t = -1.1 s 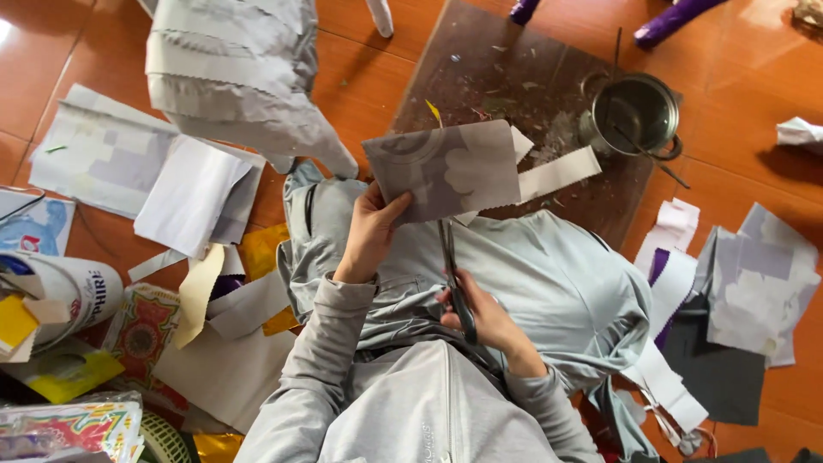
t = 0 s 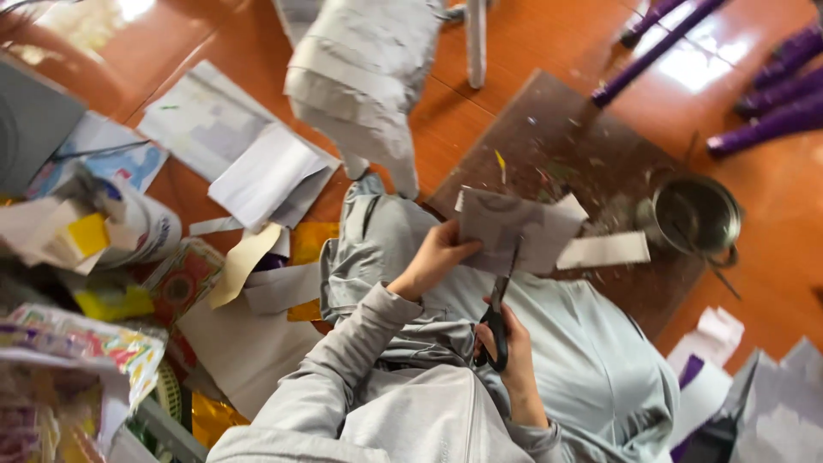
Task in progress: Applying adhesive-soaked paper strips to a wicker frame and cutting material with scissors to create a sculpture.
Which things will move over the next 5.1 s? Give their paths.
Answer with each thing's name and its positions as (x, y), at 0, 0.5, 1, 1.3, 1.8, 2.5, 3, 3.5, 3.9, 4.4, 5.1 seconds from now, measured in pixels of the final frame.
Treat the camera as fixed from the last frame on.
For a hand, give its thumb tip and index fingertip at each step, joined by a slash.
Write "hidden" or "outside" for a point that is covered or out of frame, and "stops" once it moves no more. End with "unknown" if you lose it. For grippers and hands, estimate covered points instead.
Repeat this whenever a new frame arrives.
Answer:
black-handled pinking scissors: (499, 313) (500, 318) (514, 315) (517, 314) (517, 312) (494, 325) (495, 317) (487, 318) (493, 315) (520, 315) (671, 341)
folded grey patterned paper sheet: (514, 234) (520, 254) (508, 267) (509, 276) (495, 274) (454, 233) (458, 248) (448, 262) (449, 260) (464, 290) (489, 252)
left hand: (477, 244)/(481, 227) (482, 266)/(491, 244) (487, 280)/(497, 264) (491, 291)/(497, 280) (478, 285)/(485, 272) (436, 244)/(447, 227) (436, 257)/(450, 242) (424, 263)/(451, 239) (429, 259)/(447, 239) (447, 282)/(464, 268) (477, 262)/(484, 249)
right hand: (476, 326)/(483, 301) (489, 326)/(491, 296) (504, 319)/(494, 301) (502, 318)/(502, 304) (490, 318)/(496, 304) (492, 364)/(481, 307) (497, 356)/(481, 301) (523, 366)/(466, 319) (509, 353)/(470, 321) (538, 348)/(480, 325) (644, 338)/(681, 340)

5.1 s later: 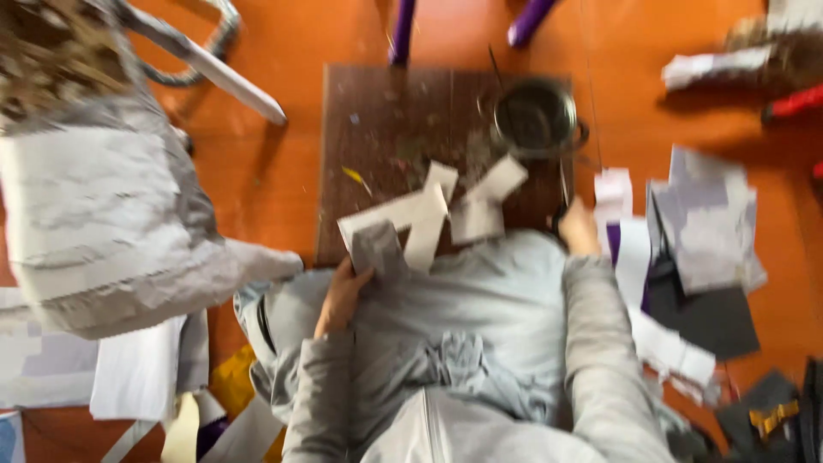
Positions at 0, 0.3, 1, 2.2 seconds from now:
black-handled pinking scissors: (563, 212) (558, 175) hidden (573, 202)
folded grey patterned paper sheet: (378, 251) (378, 248) (362, 240) (406, 251)
folded grey paper strip: (476, 221) (476, 221) (533, 196) (565, 218)
left hand: (374, 269)/(373, 251) (370, 260)/(372, 246) (356, 254)/(358, 240) (406, 266)/(410, 261)
right hand: (546, 219)/(572, 200) (551, 214)/(567, 186) (555, 190)/(565, 171) (507, 206)/(510, 190)

